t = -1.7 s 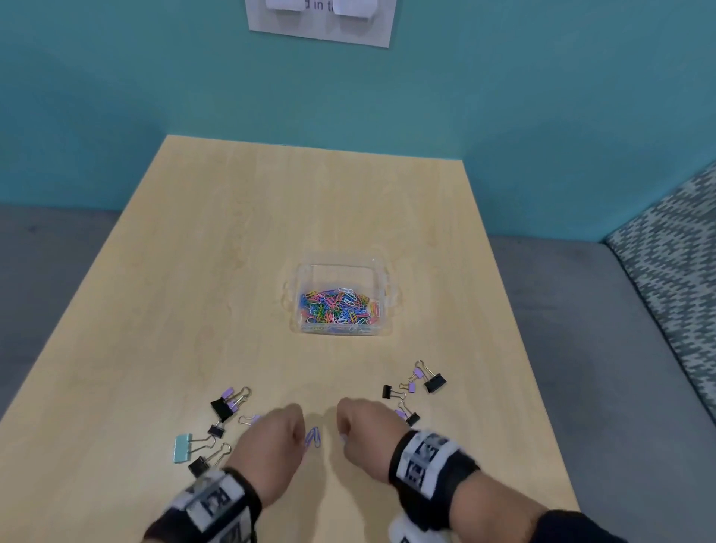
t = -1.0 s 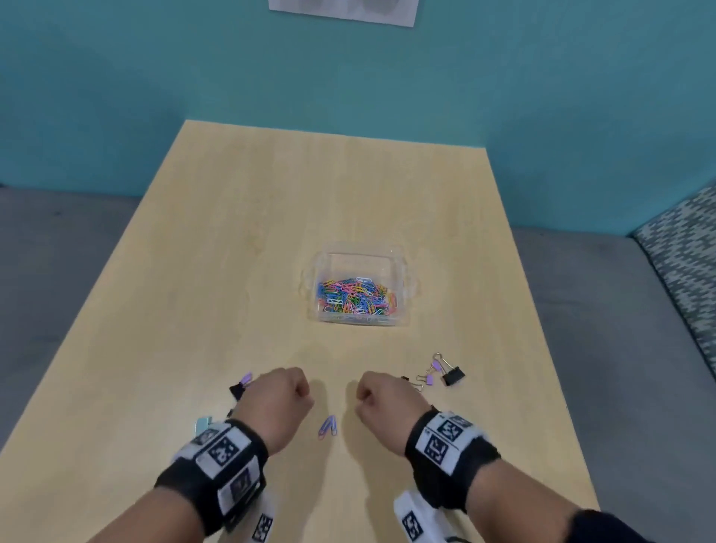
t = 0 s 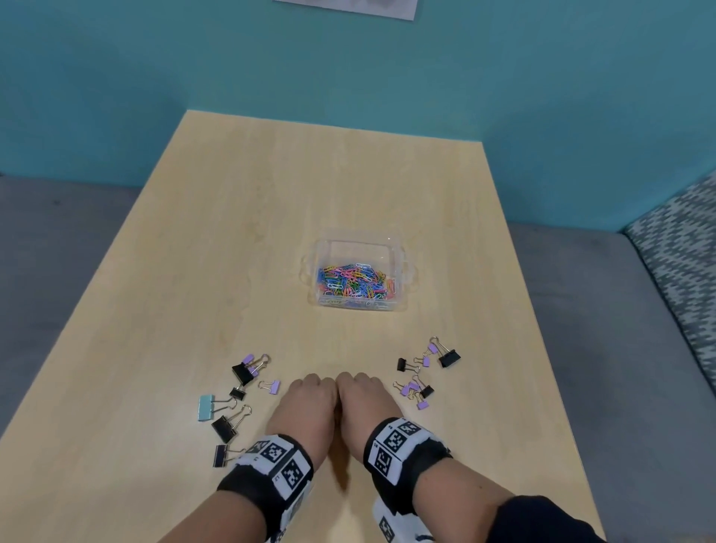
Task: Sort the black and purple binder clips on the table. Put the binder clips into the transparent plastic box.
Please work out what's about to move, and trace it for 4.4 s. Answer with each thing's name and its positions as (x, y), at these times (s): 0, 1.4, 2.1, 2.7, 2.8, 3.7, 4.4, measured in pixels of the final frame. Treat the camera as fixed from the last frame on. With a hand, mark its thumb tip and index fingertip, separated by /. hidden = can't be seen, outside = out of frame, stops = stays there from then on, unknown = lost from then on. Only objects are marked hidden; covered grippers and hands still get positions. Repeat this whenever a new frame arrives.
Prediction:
large black binder clip: (243, 373) (243, 373) (243, 373) (243, 373) (243, 373) (243, 373) (261, 349)
large black binder clip: (449, 358) (445, 349) (462, 350) (463, 355) (464, 355) (458, 347) hidden
left hand: (318, 398)/(335, 393) (246, 361)/(238, 350) (262, 370)/(256, 364) outside/(289, 484) (289, 536)/(291, 487) (264, 342)/(261, 331) (252, 353)/(255, 357)
right hand: (352, 404)/(341, 395) (442, 353)/(448, 348) (458, 360)/(461, 357) (455, 362)/(461, 360) (455, 362)/(461, 360) (465, 359)/(465, 353) (438, 350)/(433, 350)

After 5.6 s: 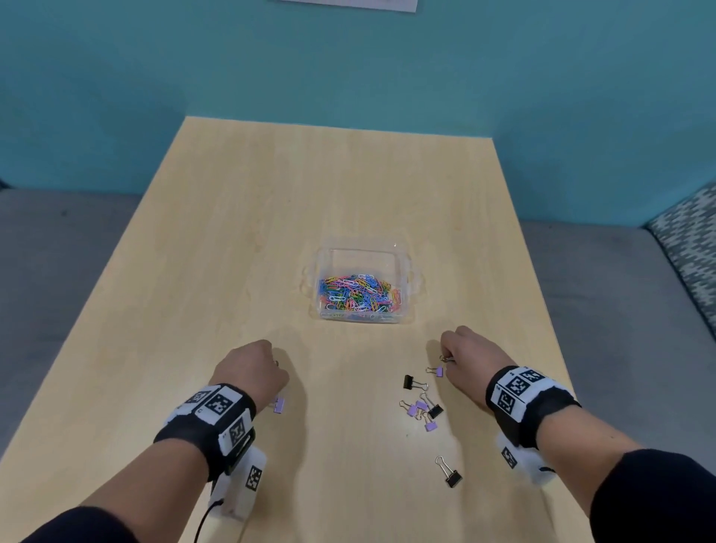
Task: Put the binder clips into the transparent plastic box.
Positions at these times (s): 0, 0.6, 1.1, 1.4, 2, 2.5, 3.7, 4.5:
large black binder clip: hidden (344, 241) (331, 261) stops
large black binder clip: hidden (383, 250) (366, 268) stops
small black binder clip: (408, 382) (408, 382) (408, 382) (408, 382) (408, 382) (408, 380) (369, 253) (369, 253)
purple binder clip: (439, 372) (439, 372) (439, 372) (445, 371) (458, 369) hidden (382, 256) (382, 256)
purple binder clip: (279, 404) (279, 404) (279, 404) (279, 404) (279, 404) (290, 394) (351, 263) (351, 263)
left hand: (269, 377)/(269, 374) (344, 255)/(344, 252) (289, 308)/(290, 308) (269, 393)/(267, 383) (263, 392)/(280, 387) (299, 397)/(287, 386) (273, 296)/(273, 294) (240, 418)/(232, 419)
right hand: (460, 360)/(452, 360) (384, 257)/(384, 253) (430, 314)/(420, 307) (450, 385)/(432, 375) (463, 366)/(453, 359) (411, 386)/(418, 373) (425, 310)/(419, 305) (448, 411)/(443, 408)

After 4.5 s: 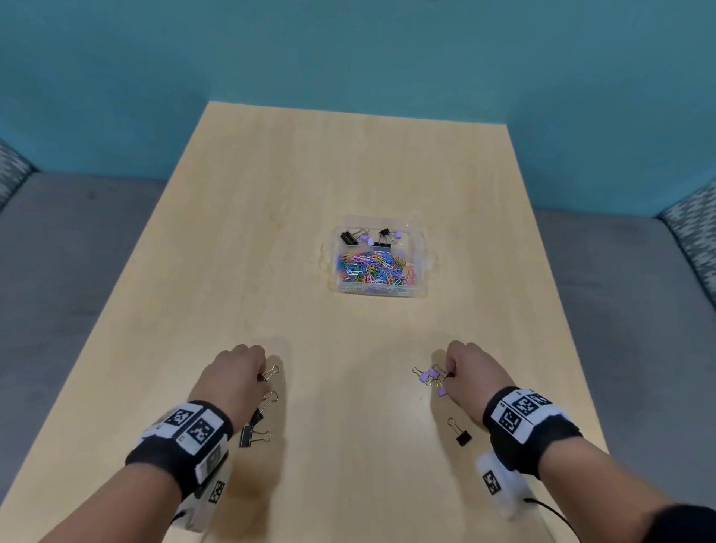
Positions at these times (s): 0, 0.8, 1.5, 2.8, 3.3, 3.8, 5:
large black binder clip: (256, 416) (256, 416) (256, 416) (256, 416) (256, 406) (219, 396) hidden
medium black binder clip: (246, 437) (246, 437) (246, 437) (246, 437) (246, 437) (246, 437) (267, 362)
teal binder clip: (237, 389) (237, 389) (235, 370) (372, 243) stops
small black binder clip: (264, 375) (220, 368) hidden hidden hidden hidden hidden
small black binder clip: (450, 374) hidden hidden (397, 242) stops
purple binder clip: (433, 373) (433, 373) (433, 373) (433, 373) (433, 373) (433, 373) (459, 383)
left hand: (266, 377)/(259, 377) (214, 381)/(230, 376) (247, 378)/(239, 369) (252, 401)/(255, 385) (255, 418)/(247, 407) (215, 406)/(222, 389) (282, 372)/(256, 373)
right hand: (460, 377)/(455, 373) (465, 382)/(461, 371) (458, 378)/(462, 375) (453, 422)/(463, 407) (459, 436)/(460, 432) (465, 380)/(457, 368) (456, 378)/(446, 364)

